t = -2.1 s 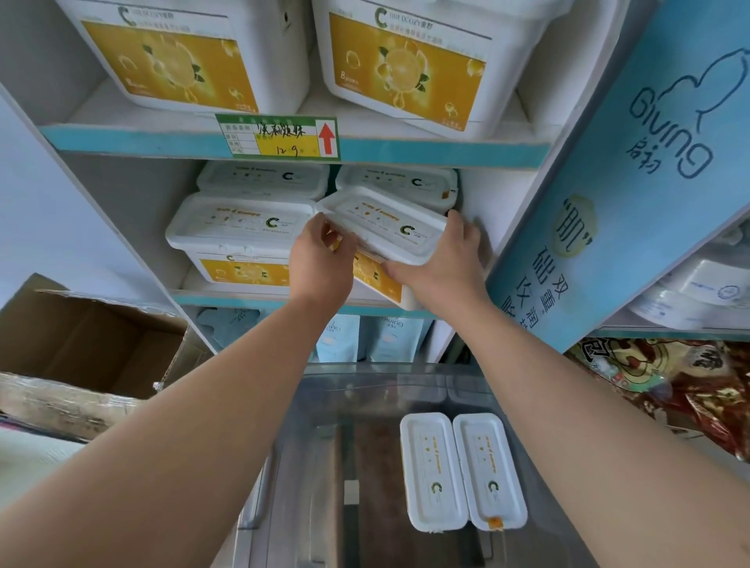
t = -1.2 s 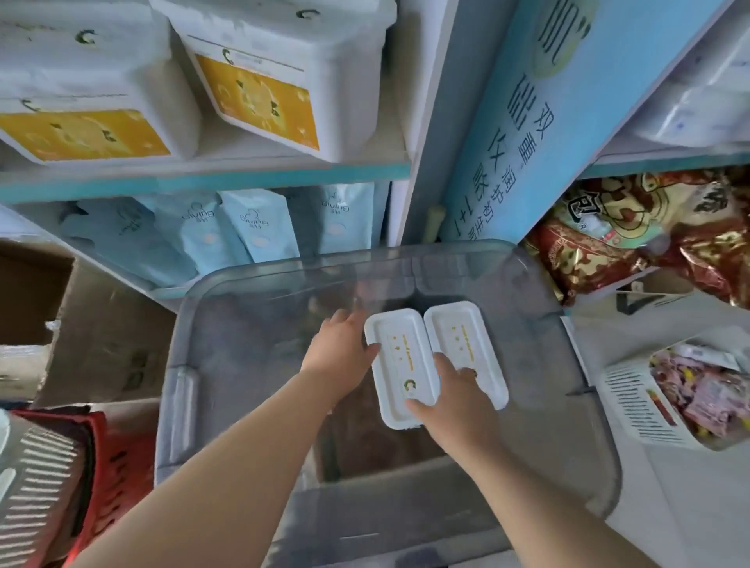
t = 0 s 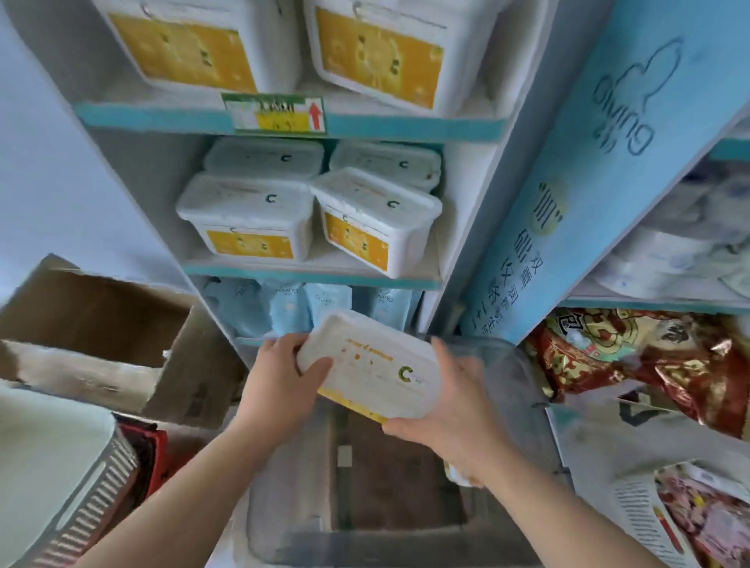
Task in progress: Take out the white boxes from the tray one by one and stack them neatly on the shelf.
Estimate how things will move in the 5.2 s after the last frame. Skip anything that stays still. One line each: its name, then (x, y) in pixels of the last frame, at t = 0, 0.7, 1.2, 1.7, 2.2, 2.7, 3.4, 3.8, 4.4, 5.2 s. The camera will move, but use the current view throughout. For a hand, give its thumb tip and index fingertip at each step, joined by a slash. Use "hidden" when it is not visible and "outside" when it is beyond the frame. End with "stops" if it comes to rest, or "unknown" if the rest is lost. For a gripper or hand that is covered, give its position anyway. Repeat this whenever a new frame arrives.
white box with yellow label: (373, 369) (256, 194) (254, 180) (253, 180) (231, 177) (243, 189) stops
white box with yellow label: (459, 475) (459, 475) (459, 475) (459, 475) (459, 475) (459, 475) (459, 475) (476, 406) (457, 414) (468, 364)
left hand: (332, 355)/(318, 337) (197, 208)/(190, 177) (193, 177)/(193, 154) (251, 198)/(205, 161) (233, 201)/(180, 166) (242, 223)/(196, 195) (397, 411)/(389, 379) (446, 408)/(447, 378) (433, 402)/(428, 377) (377, 333)/(341, 286)
right hand: (381, 428)/(422, 341) (280, 256)/(345, 161) (264, 205)/(328, 153) (269, 206)/(314, 167) (254, 202)/(295, 163) (270, 225)/(295, 182) (460, 423)/(476, 393) (451, 452)/(492, 428) (432, 470)/(480, 418) (466, 482)/(474, 296)

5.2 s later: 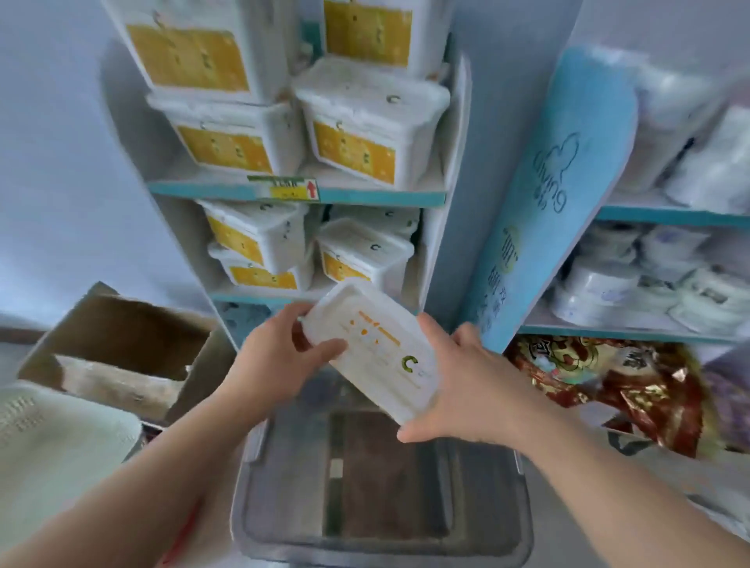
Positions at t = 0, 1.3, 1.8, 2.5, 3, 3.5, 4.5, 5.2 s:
white box with yellow label: (375, 349) (378, 28) (374, 28) (363, 43) stops
white box with yellow label: (199, 47) (199, 47) (199, 47) (199, 47) (199, 47) (199, 47) (209, 57) (184, 30)
white box with yellow label: (229, 138) (229, 138) (229, 138) (229, 138) (229, 138) (229, 138) (210, 142) (215, 148)
left hand: (345, 341)/(323, 308) outside outside (309, 20)/(286, 7) (144, 114)/(130, 83) (170, 88)/(153, 69) (130, 65)/(151, 90) outside
right hand: (395, 441)/(413, 316) outside outside (393, 8)/outside (274, 93)/(285, 42) (220, 101)/(248, 83) (214, 90)/(245, 94) (204, 17)/(221, 2)

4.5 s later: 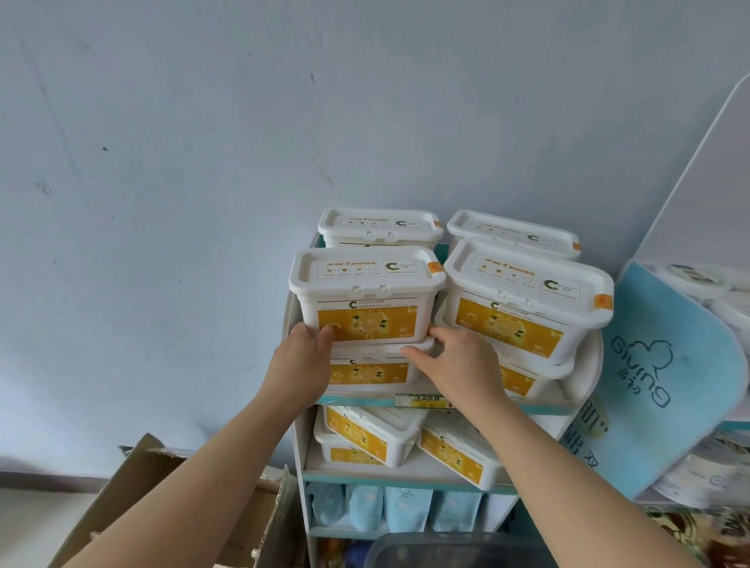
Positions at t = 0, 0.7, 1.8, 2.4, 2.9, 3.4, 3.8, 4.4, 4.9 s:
left hand: (327, 322)/(326, 329) (318, 267)/(312, 273) (333, 213)/(335, 245) (336, 211)/(348, 237) (329, 223)/(344, 225) (353, 207)/(342, 216) (468, 212)/(453, 224) (498, 233)/(461, 235) (519, 291)/(491, 266)
right hand: (399, 345)/(411, 336) (415, 307)/(420, 289) (414, 232)/(428, 220) (414, 231)/(423, 234) (406, 226)/(415, 234) (452, 212)/(464, 202) (562, 245)/(584, 266) (561, 235)/(560, 255) (621, 302)/(618, 330)

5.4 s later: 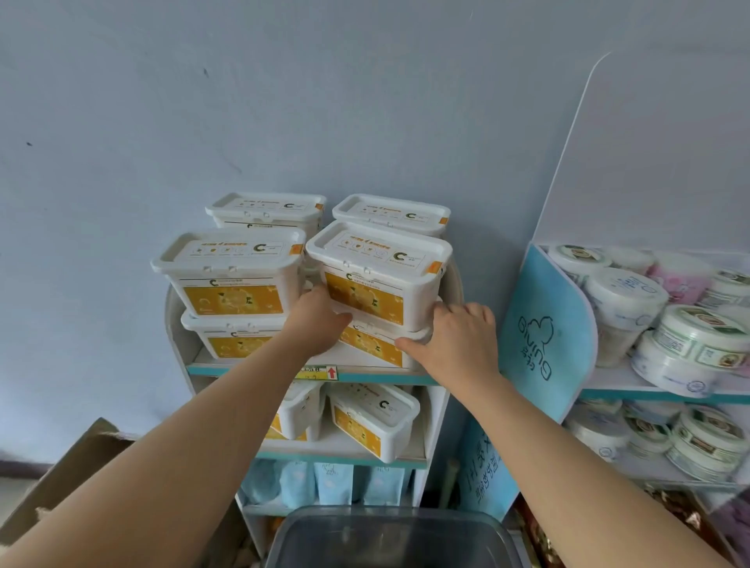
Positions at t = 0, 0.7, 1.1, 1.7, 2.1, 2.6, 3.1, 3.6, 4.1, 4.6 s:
left hand: (348, 312)/(330, 295) (336, 321)/(336, 310) (316, 276)/(309, 299) (380, 220)/(371, 213) (385, 219)/(376, 209) (388, 222)/(377, 212) (383, 221)/(375, 214) (368, 224)/(370, 210) (353, 224)/(355, 214) (350, 222)/(348, 203)
right hand: (393, 335)/(429, 319) (412, 329)/(432, 305) (432, 303)/(456, 273) (442, 258)/(448, 238) (436, 268)/(447, 244) (423, 286)/(430, 265) (435, 273)/(439, 262) (426, 279)/(424, 252) (445, 214)/(431, 218) (422, 212)/(439, 210)

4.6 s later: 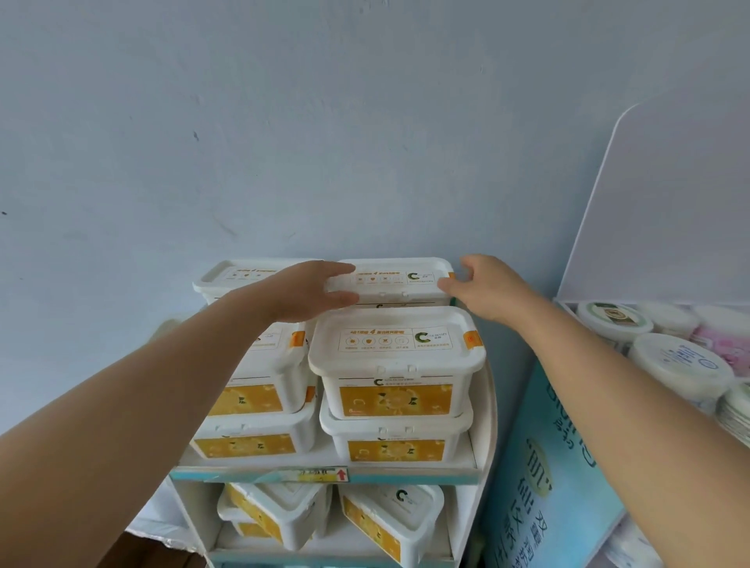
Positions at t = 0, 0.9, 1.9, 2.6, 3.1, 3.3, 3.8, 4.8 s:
white box with yellow label: (389, 521) (389, 521) (389, 521) (389, 521) (389, 521) (389, 521) (389, 521) (383, 506)
white box with yellow label: (275, 511) (275, 511) (275, 511) (267, 506) (264, 494) (263, 495) (255, 509) (255, 509)
white box with yellow label: (396, 361) (393, 358) (414, 353) stops
white box with yellow label: (264, 372) (242, 357) (249, 351) stops
white box with yellow label: (248, 526) (248, 526) (248, 526) (248, 526) (248, 526) (248, 526) (267, 553) outside
left hand: (358, 297)/(354, 270) (288, 388)/(297, 301) (247, 459)/(250, 446) (254, 525)/(212, 485) (264, 508)/(229, 479) (261, 503)/(230, 478) (252, 508)/(254, 516) (352, 491)/(354, 504)
right hand: (439, 281)/(457, 275) (357, 391)/(365, 308) (369, 451)/(377, 443) (277, 548)/(312, 509) (302, 494)/(317, 482) (306, 492)/(321, 479) (314, 518)/(318, 526) (423, 519)/(411, 501)

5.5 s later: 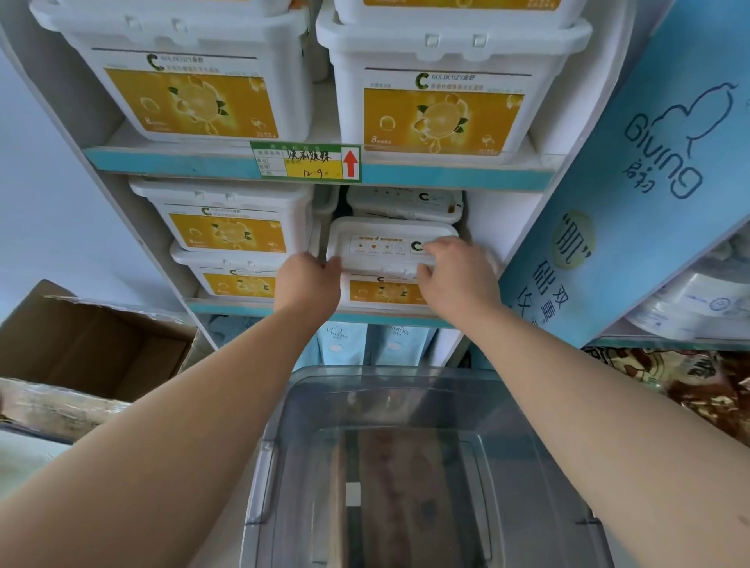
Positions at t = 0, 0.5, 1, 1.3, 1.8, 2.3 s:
white box with yellow label: (389, 260) (390, 265) (390, 262) (390, 261) (407, 259) (407, 259)
white box with yellow label: (229, 218) (229, 218) (229, 218) (229, 218) (234, 218) (249, 217)
left hand: (333, 255)/(330, 281) (358, 265)/(348, 245) (358, 263)/(349, 242) (319, 277)/(318, 262) (234, 253)/(180, 226) (238, 263)/(197, 244)
right hand: (425, 260)/(425, 249) (390, 230)/(390, 204) (393, 228)/(381, 204) (379, 247)/(390, 221) (300, 245)/(305, 220) (333, 262)/(342, 267)

